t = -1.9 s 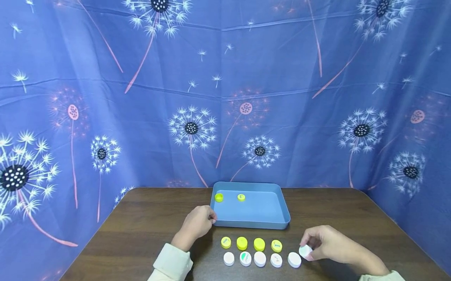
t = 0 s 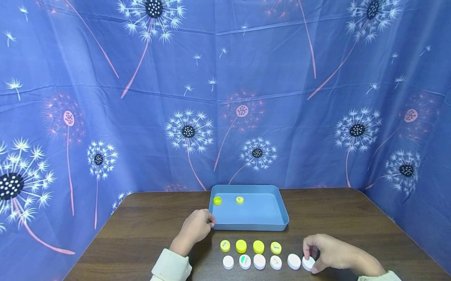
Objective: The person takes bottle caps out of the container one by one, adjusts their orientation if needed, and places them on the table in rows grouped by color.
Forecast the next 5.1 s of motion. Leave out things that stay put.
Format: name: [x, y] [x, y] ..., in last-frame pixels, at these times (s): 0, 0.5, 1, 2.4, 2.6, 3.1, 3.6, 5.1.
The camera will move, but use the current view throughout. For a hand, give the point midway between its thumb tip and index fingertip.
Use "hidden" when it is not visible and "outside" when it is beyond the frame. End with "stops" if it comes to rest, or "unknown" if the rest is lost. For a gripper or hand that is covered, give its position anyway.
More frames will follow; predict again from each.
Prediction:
right hand: [316, 267] [312, 259] [294, 235] [240, 201] [239, 202] [242, 206] stops

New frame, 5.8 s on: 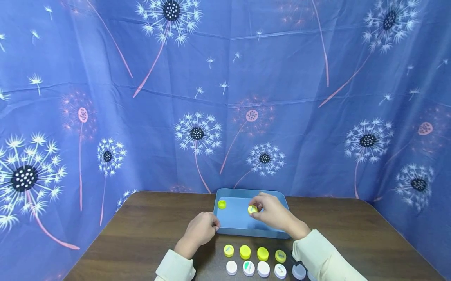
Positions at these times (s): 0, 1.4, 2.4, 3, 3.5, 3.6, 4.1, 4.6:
yellow bottle cap with printed top: [252, 210] [295, 253] stops
right hand: [254, 214] [299, 258] [301, 262] [301, 261] [298, 250] [294, 246] [265, 222] [238, 201]

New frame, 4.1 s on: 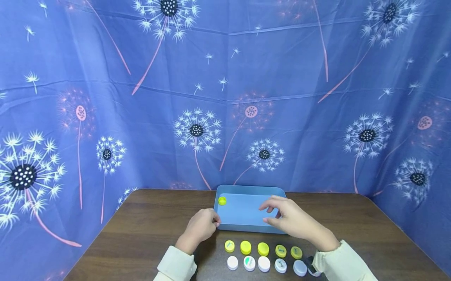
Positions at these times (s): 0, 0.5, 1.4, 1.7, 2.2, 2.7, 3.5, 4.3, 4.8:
plain yellow bottle cap: [222, 201] [222, 201] [221, 200] [220, 203] [221, 203] [224, 202] [261, 196] [308, 243] hidden
right hand: [266, 217] [239, 197] [226, 200] [225, 203] [224, 207] [229, 205] [263, 199] [312, 246] unknown

